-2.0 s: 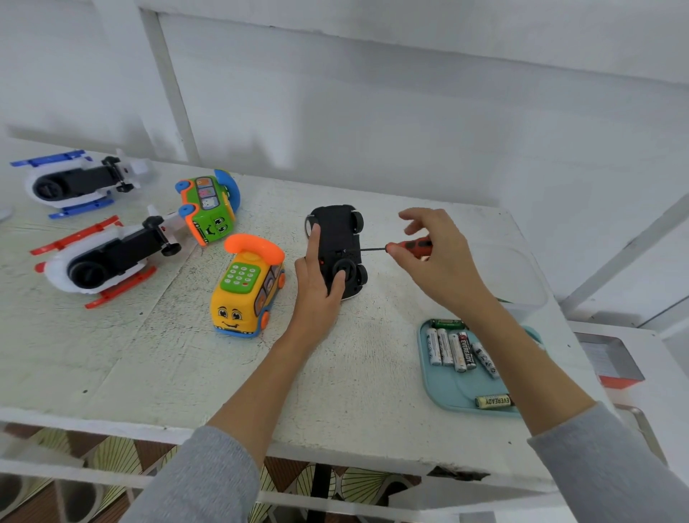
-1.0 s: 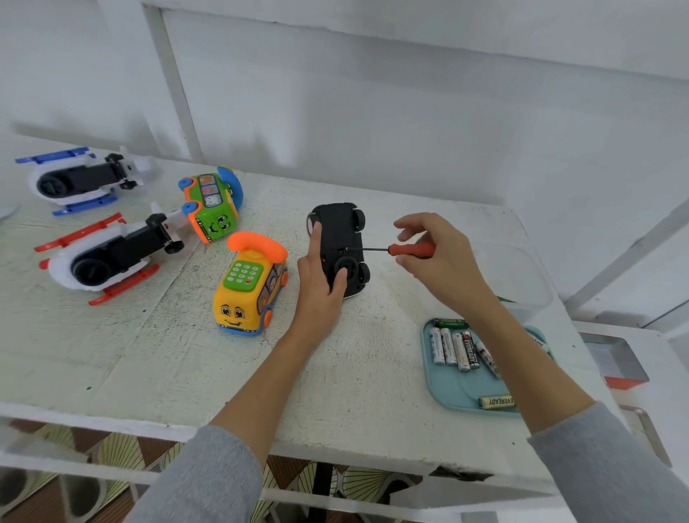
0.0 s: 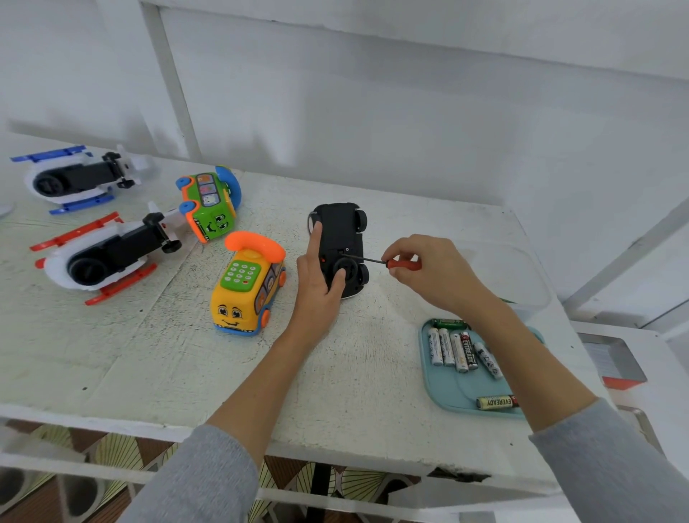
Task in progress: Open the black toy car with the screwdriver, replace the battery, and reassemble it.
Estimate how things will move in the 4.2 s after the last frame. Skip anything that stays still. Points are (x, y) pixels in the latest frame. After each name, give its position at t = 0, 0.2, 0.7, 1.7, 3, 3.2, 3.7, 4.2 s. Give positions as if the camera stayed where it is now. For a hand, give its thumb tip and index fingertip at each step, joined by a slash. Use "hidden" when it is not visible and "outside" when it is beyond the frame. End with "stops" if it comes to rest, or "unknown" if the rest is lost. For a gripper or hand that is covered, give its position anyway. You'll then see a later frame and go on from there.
black toy car: (339, 247) (339, 247) (338, 248) (340, 252) (353, 261) (360, 263) (362, 270) (354, 240)
red-handled screwdriver: (392, 263) (391, 264) (388, 275) (389, 278) (393, 274) (394, 271) (408, 274) (442, 312)
black battery cover: (339, 225) (339, 225) (336, 226) (335, 228) (352, 238) (361, 240) (376, 251) (403, 304)
blue battery: hidden hidden hidden hidden hidden hidden (369, 232) (357, 218)
blue battery: hidden hidden hidden hidden hidden hidden (356, 242) (347, 215)
left hand: (339, 269)/(317, 224) (339, 270)/(318, 224) (341, 269)/(316, 222) (333, 268)/(315, 222) (349, 276)/(337, 221) (352, 279)/(345, 220) (353, 285)/(356, 230) (351, 256)/(343, 202)
right hand: (392, 262)/(380, 259) (390, 264)/(380, 260) (387, 276)/(383, 272) (388, 280)/(382, 274) (390, 273)/(378, 243) (386, 269)/(370, 239) (398, 271)/(385, 247) (431, 312)/(408, 294)

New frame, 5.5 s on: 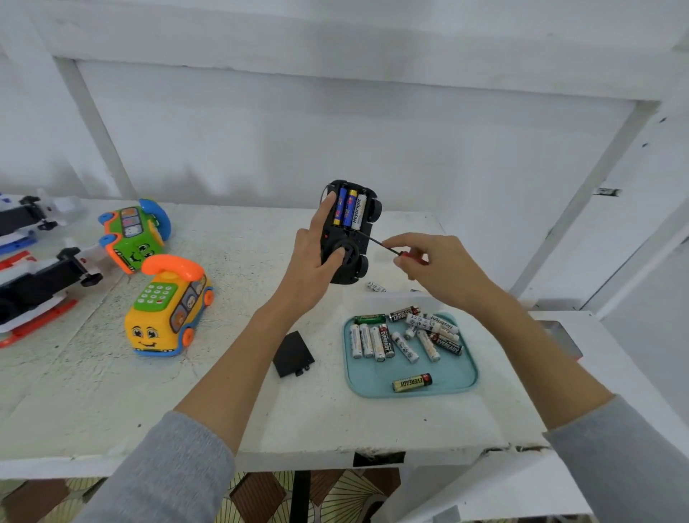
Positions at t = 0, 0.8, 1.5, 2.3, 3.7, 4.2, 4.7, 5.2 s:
black toy car: (348, 231) (369, 225) (379, 213) (382, 225) (387, 225) (389, 227) (380, 230) (383, 221)
red-handled screwdriver: (402, 253) (416, 257) (446, 221) (450, 232) (449, 231) (452, 231) (452, 238) (432, 241)
blue battery: (350, 208) (388, 197) (417, 188) (418, 212) (427, 202) (428, 203) (419, 214) (426, 261)
blue battery: (340, 206) (359, 201) (385, 192) hidden (398, 204) (399, 206) (392, 211) (389, 200)
silver-white battery: (360, 211) (377, 202) (394, 205) (397, 227) hidden hidden hidden hidden
left hand: (341, 246)/(332, 194) (368, 238)/(349, 187) (366, 221)/(384, 176) (365, 232)/(398, 202) (375, 231)/(397, 187) (377, 233)/(399, 190) (365, 233)/(391, 197) (371, 230)/(387, 184)
right hand: (395, 253)/(380, 243) (412, 258)/(398, 239) (444, 219)/(429, 206) (447, 228)/(434, 222) (446, 229)/(435, 217) (445, 230)/(434, 220) (449, 238)/(438, 232) (427, 240)/(415, 232)

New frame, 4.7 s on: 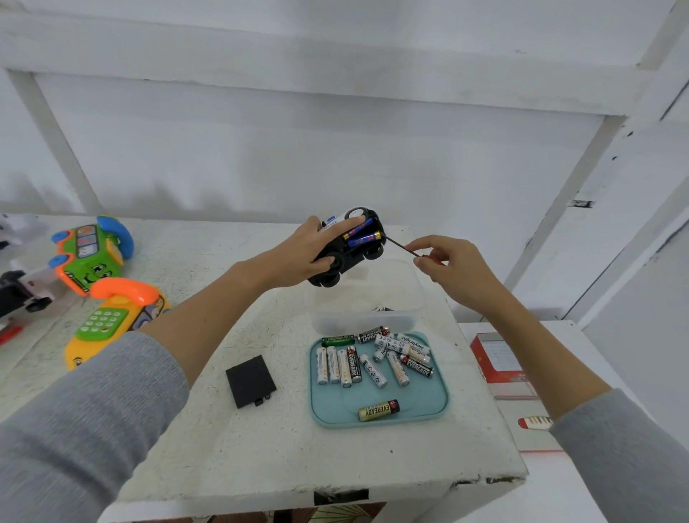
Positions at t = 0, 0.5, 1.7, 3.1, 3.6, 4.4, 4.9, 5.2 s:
black toy car: (348, 247) (351, 238) (356, 238) (355, 251) (353, 247) (338, 231) (239, 234) (192, 238)
red-handled screwdriver: (420, 256) (400, 259) (405, 246) (423, 248) (429, 253) (417, 256) (296, 308) (236, 341)
blue battery: (365, 239) (366, 289) stops
blue battery: (358, 229) (354, 217) (354, 214) (369, 238) (370, 244) (339, 303) stops
left hand: (333, 251)/(359, 213) (339, 247)/(353, 200) (345, 249)/(348, 198) (342, 256)/(375, 221) (340, 252)/(379, 224) (326, 243)/(345, 194) (233, 250)/(211, 202) (189, 257)/(155, 210)
right hand: (417, 255)/(406, 249) (394, 258)/(383, 250) (398, 244)/(388, 230) (417, 245)/(406, 238) (423, 250)/(412, 247) (412, 255)/(399, 250) (314, 309)/(302, 296) (262, 338)/(257, 327)

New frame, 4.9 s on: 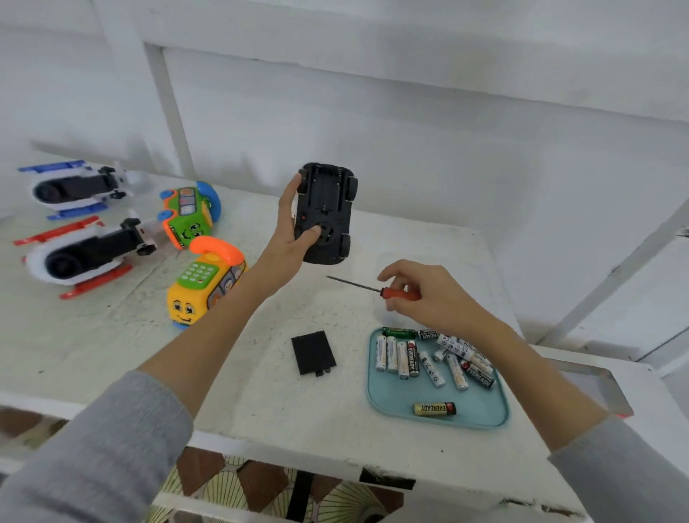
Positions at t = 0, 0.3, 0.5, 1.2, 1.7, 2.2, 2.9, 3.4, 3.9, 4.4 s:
black toy car: (325, 213) (285, 211) (283, 224) (300, 243) (356, 215) (419, 248) (421, 254) stops
red-handled screwdriver: (385, 292) (322, 312) (313, 320) stops
gold Eveready battery: (434, 409) (434, 409) (434, 409) (434, 409) (434, 409) (430, 406) (445, 249) (440, 241) (437, 235) (441, 232)
left hand: (317, 228)/(306, 180) (279, 229)/(258, 181) (280, 239)/(256, 192) (295, 256)/(276, 212) (349, 232)/(332, 185) (411, 263)/(397, 214) (414, 267)/(405, 219) stops
right hand: (386, 297)/(376, 282) (330, 315)/(327, 304) (323, 321)/(321, 316) (330, 321)/(331, 309) (393, 327)/(386, 321) (433, 417)/(427, 396) (453, 245)/(466, 239) (449, 247)/(446, 238) (440, 254)/(436, 250) (439, 249)/(437, 232)

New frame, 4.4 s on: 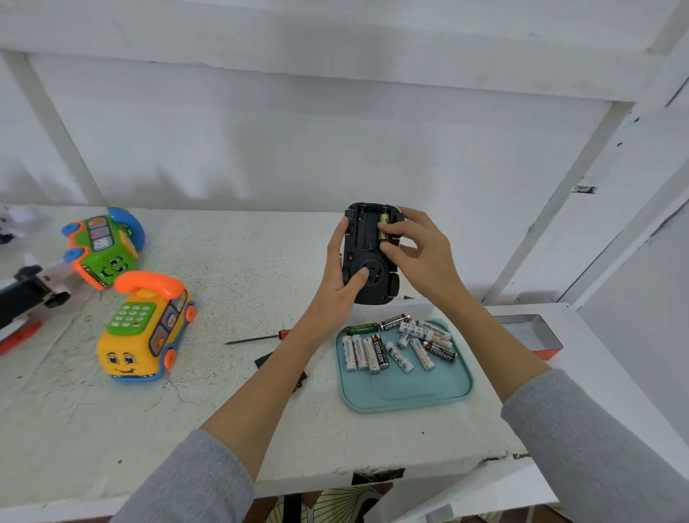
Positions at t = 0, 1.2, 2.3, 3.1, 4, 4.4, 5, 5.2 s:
white battery: (398, 357) (397, 356) (377, 217) (369, 221) (370, 229) stops
white battery: (422, 354) (422, 354) (422, 354) (422, 354) (422, 354) (420, 352) (434, 313) (428, 284)
right hand: (385, 242)/(379, 225) (399, 370)/(383, 333) (371, 228)/(379, 205) (368, 234)/(372, 216) (427, 335)/(418, 323) (416, 362)/(407, 336) (427, 326)/(436, 304) (433, 286)/(432, 278)

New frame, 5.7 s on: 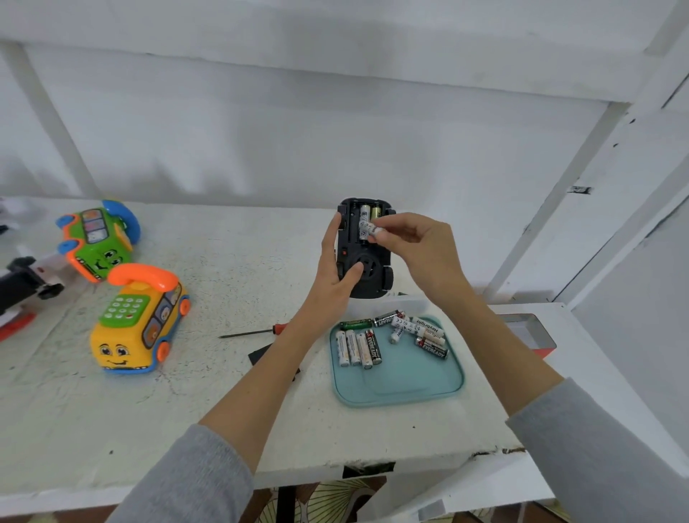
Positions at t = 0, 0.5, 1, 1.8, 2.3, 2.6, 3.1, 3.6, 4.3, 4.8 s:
black toy car: (364, 248) (363, 248) (365, 248) (364, 244) (284, 226) (228, 249) (216, 269) (228, 322) stops
black battery cover: (259, 356) (259, 356) (259, 356) (259, 356) (259, 356) (259, 356) (257, 375) (271, 302) (201, 312) (198, 307)
gold Eveready battery: (375, 213) hidden hidden hidden (291, 199) (232, 220) (219, 239) (232, 291) hidden hidden
white battery: (365, 213) (366, 214) (366, 214) (364, 207) (278, 200) (219, 222) (205, 242) (219, 295) hidden hidden
white battery: (369, 229) (355, 226) (355, 222) (355, 218) (265, 202) (203, 226) (188, 248) (203, 302) hidden hidden
left hand: (363, 261)/(343, 213) (362, 261)/(343, 212) (364, 263)/(344, 212) (363, 260)/(345, 207) (282, 245)/(251, 192) (229, 269)/(185, 219) (212, 294)/(171, 246) (226, 341)/(185, 297) stops
right hand: (377, 235)/(376, 223) (357, 240)/(356, 229) (359, 229)/(356, 226) (369, 227)/(357, 231) (343, 250)/(328, 243) (282, 342)/(277, 332) (271, 371)/(264, 349) (298, 292)/(288, 270) (236, 316)/(232, 290) (234, 308)/(228, 283)

